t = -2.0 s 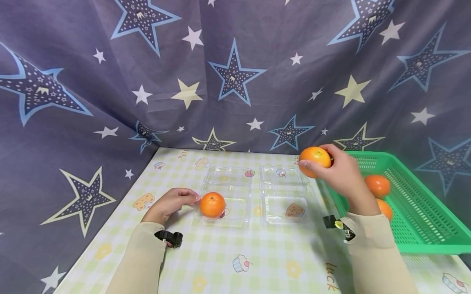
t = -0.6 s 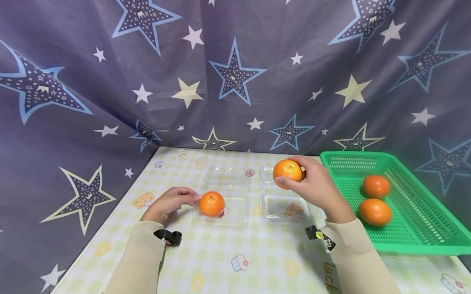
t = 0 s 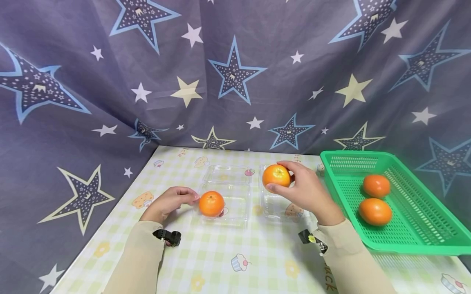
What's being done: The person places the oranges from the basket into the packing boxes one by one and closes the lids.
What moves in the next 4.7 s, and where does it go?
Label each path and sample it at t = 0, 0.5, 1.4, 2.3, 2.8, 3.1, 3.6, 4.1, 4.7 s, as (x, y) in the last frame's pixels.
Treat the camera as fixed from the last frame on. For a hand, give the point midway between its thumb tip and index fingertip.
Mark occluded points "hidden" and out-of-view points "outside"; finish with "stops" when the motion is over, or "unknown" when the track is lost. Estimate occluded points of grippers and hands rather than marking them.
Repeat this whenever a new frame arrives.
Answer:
orange: (276, 178) (267, 181) (254, 189) (243, 195) (241, 196) (239, 197) (235, 201) stops
right hand: (265, 175) (258, 180) (246, 187) (237, 193) (235, 194) (233, 194) (230, 197) stops

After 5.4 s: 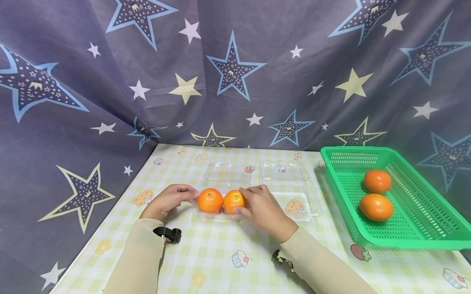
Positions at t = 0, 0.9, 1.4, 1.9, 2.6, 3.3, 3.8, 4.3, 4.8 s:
right hand: (231, 199) (231, 198) (234, 195) (248, 190) (282, 185) (297, 192) (306, 192) (309, 193) (310, 193)

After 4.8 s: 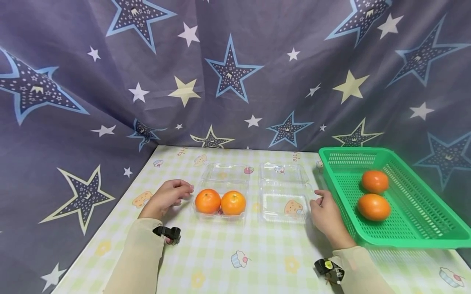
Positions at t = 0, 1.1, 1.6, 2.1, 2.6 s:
left hand: (188, 187) (220, 178) (250, 185) (256, 188) (257, 193)
right hand: (308, 194) (307, 191) (304, 182) (306, 170) (325, 156)

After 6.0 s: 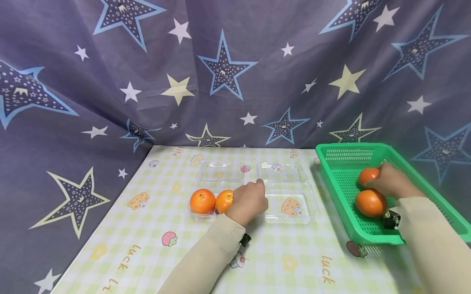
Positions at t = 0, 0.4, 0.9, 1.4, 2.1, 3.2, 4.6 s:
orange: hidden (368, 176) (368, 176) (369, 175) (372, 168) (375, 158) (366, 156)

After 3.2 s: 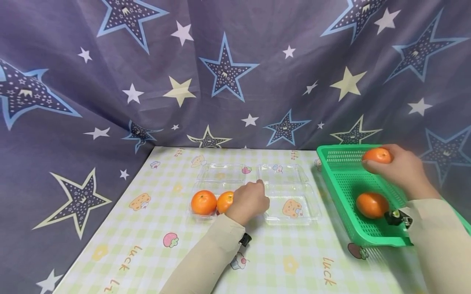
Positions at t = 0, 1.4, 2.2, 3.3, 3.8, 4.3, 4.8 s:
orange: (377, 159) (367, 157) (374, 159) (341, 167) (326, 173) (316, 178) (307, 183)
right hand: (364, 155) (353, 152) (360, 152) (327, 163) (313, 169) (302, 174) (294, 180)

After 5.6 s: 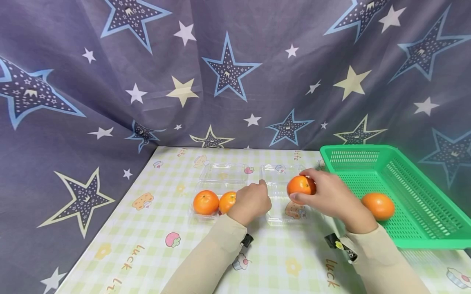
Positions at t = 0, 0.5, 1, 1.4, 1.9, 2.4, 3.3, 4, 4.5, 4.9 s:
orange: (301, 189) (293, 194) (288, 197) (285, 199) (284, 200) (281, 202) stops
right hand: (289, 186) (281, 191) (278, 193) (275, 194) (273, 197) stops

